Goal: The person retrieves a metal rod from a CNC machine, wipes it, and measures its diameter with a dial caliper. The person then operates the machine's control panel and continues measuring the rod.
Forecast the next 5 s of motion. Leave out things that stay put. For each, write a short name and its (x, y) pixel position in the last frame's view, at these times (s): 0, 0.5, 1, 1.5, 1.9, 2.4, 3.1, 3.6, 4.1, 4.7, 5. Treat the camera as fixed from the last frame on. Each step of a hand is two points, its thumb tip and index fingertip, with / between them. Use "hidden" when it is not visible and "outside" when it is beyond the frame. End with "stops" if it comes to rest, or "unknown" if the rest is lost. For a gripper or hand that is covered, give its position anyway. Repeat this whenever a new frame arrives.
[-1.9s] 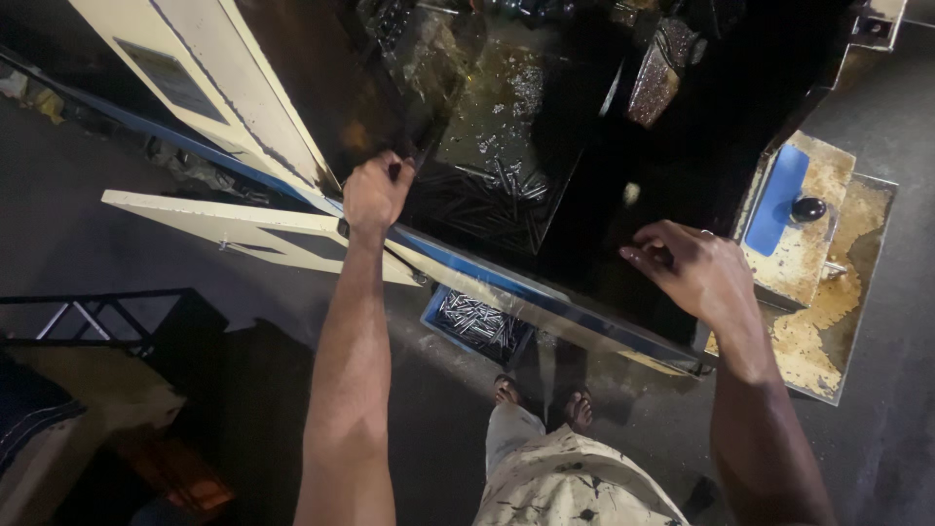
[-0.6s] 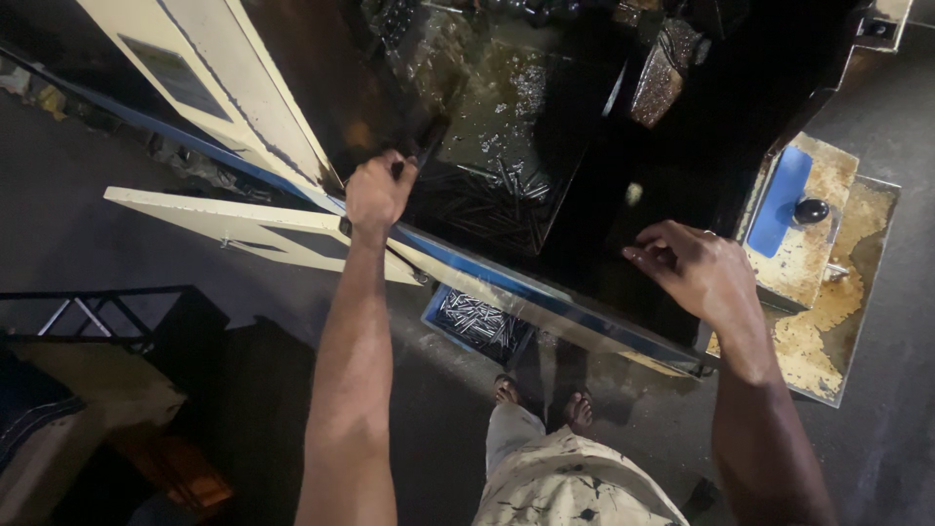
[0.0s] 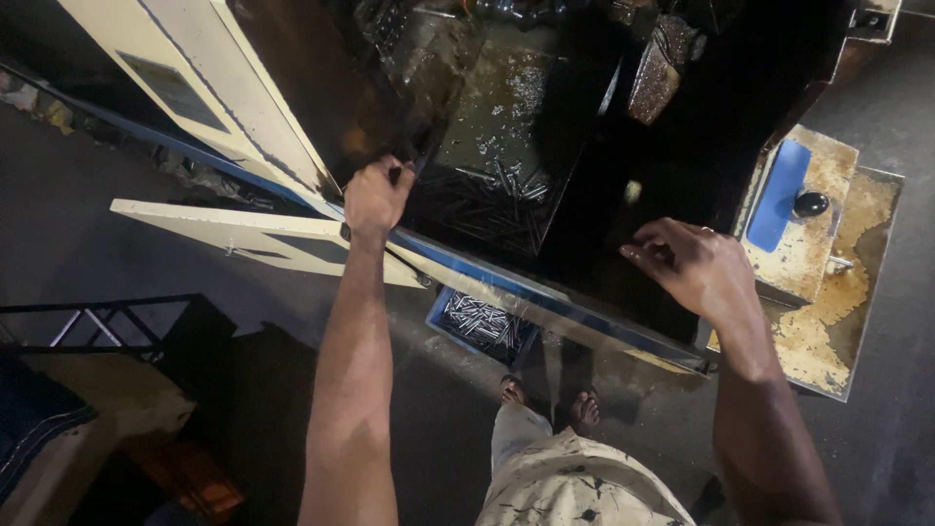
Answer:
left hand: (411, 164)/(400, 164) (410, 167)/(400, 169) (412, 163)/(401, 166) (411, 163)/(399, 164) (412, 165)/(403, 167) (416, 161)/(406, 163) (417, 166)/(410, 166) (419, 160)/(408, 161) (425, 158)/(415, 161) (430, 159)/(420, 161) (445, 192)/(428, 189)
right hand: (633, 250)/(646, 237) (631, 253)/(645, 241) (632, 253)/(645, 241) (637, 252)/(643, 238) (633, 253)/(646, 238) (636, 254)/(650, 239) (644, 251)/(654, 237) (650, 249)/(651, 234) (648, 252)/(656, 237) (644, 251)/(662, 232) (654, 251)/(680, 233)

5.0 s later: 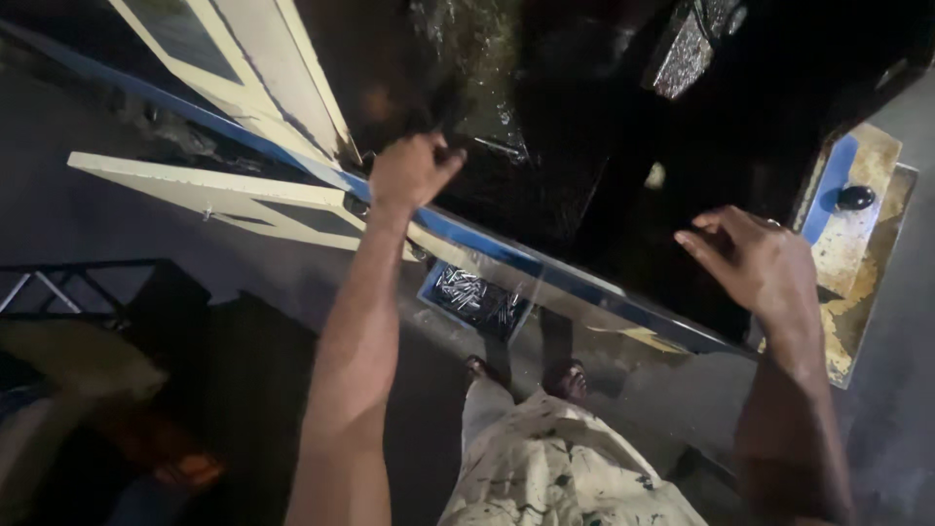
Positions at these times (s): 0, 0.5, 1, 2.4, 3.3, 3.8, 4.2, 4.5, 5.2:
left hand: (465, 161)/(444, 156) (470, 172)/(466, 165) (470, 152)/(456, 156) (459, 147)/(451, 150) (477, 151)/(461, 116) (469, 147)/(465, 123) (458, 139)/(453, 137) (458, 141)/(455, 140) (468, 142)/(458, 148)
right hand: (683, 239)/(709, 223) (706, 255)/(726, 237) (707, 253)/(730, 243) (698, 249)/(726, 238) (709, 240)/(740, 233) (716, 233)/(744, 225) (704, 228)/(737, 217) (707, 227)/(738, 217) (709, 224)/(744, 216)

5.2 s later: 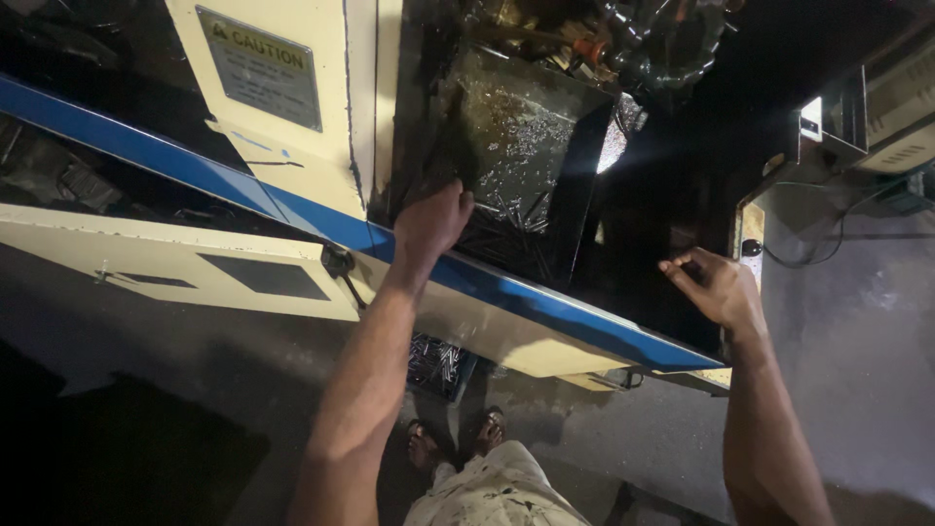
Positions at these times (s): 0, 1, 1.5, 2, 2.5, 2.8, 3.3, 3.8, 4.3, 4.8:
left hand: (471, 195)/(457, 199) (472, 186)/(457, 197) (473, 188)/(461, 194) (473, 187)/(460, 199) (474, 188)/(460, 193) (472, 189)/(458, 198) (471, 189)/(458, 197) (466, 184)/(454, 180) (463, 187)/(456, 183) (460, 176)/(454, 164)

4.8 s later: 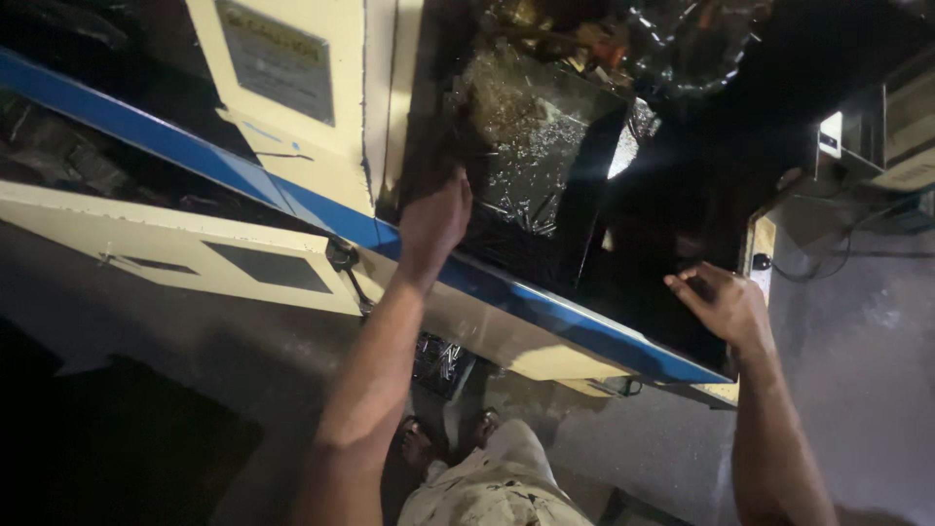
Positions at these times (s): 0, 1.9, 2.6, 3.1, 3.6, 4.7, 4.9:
small shiny metal rod: hidden (554, 128) (553, 337) (632, 389) (671, 387) (691, 424) (689, 421)
right hand: (667, 282)/(685, 273) (565, 153)/(560, 130) (571, 341)/(571, 323) (613, 389)/(605, 373) (672, 379)/(640, 367) (701, 352)/(700, 363) (680, 337)/(682, 350)

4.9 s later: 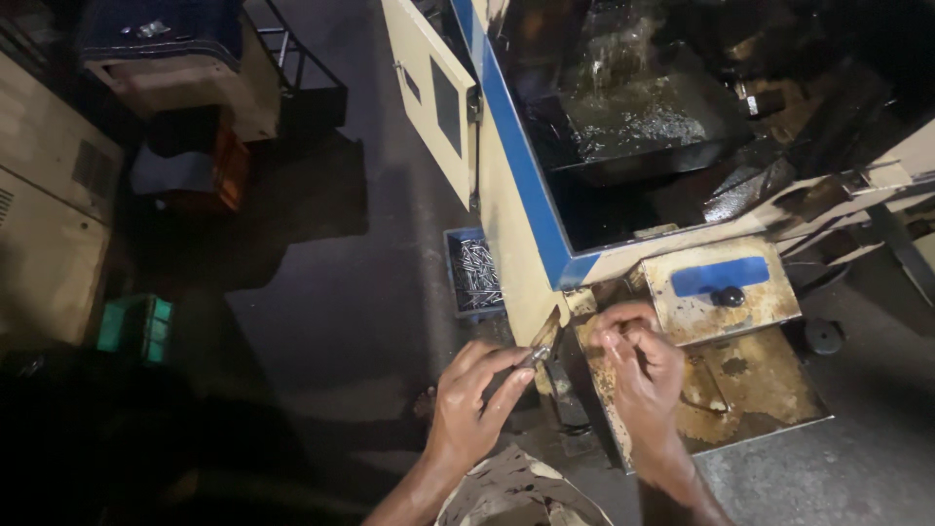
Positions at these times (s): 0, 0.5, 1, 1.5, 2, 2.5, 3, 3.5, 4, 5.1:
small shiny metal rod: (536, 355) (540, 368) (539, 370) (532, 372) (547, 372) (548, 371) (551, 371) (552, 372) (552, 368) (541, 369)
left hand: (527, 374)/(523, 353) (530, 375)/(528, 355) (527, 373)/(518, 359) (520, 377)/(517, 366) (536, 386)/(525, 370) (545, 385)/(533, 364) (547, 392)/(538, 374) (547, 394)/(543, 376) (547, 394)/(545, 372) (526, 381)/(522, 354)
right hand: (609, 330)/(600, 343) (549, 379)/(549, 355) (557, 383)/(557, 363) (562, 381)/(563, 362) (565, 371)/(566, 353) (563, 375)/(558, 358) (562, 376)/(557, 359) (566, 378)/(563, 357) (565, 372)/(565, 352) (581, 374)/(581, 354)

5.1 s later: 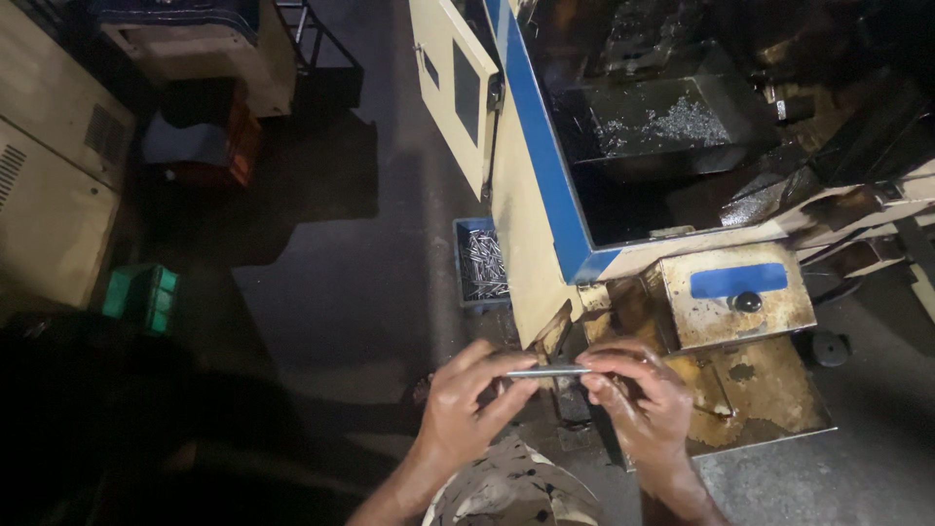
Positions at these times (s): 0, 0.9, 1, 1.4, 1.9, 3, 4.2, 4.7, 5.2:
small shiny metal rod: (548, 373) (555, 380) (558, 381) (569, 376) (594, 328) (575, 371) outside outside outside
left hand: (532, 385)/(530, 357) (540, 395)/(539, 366) (540, 394)/(539, 366) (536, 386)/(533, 359) (494, 345)/(494, 332) (555, 374)/(559, 352) outside outside outside
right hand: (588, 380)/(589, 360) (582, 387)/(579, 369) (584, 390)/(585, 370) (580, 386)/(591, 365) (603, 350)/(611, 335) (590, 390)/(591, 368) outside outside outside

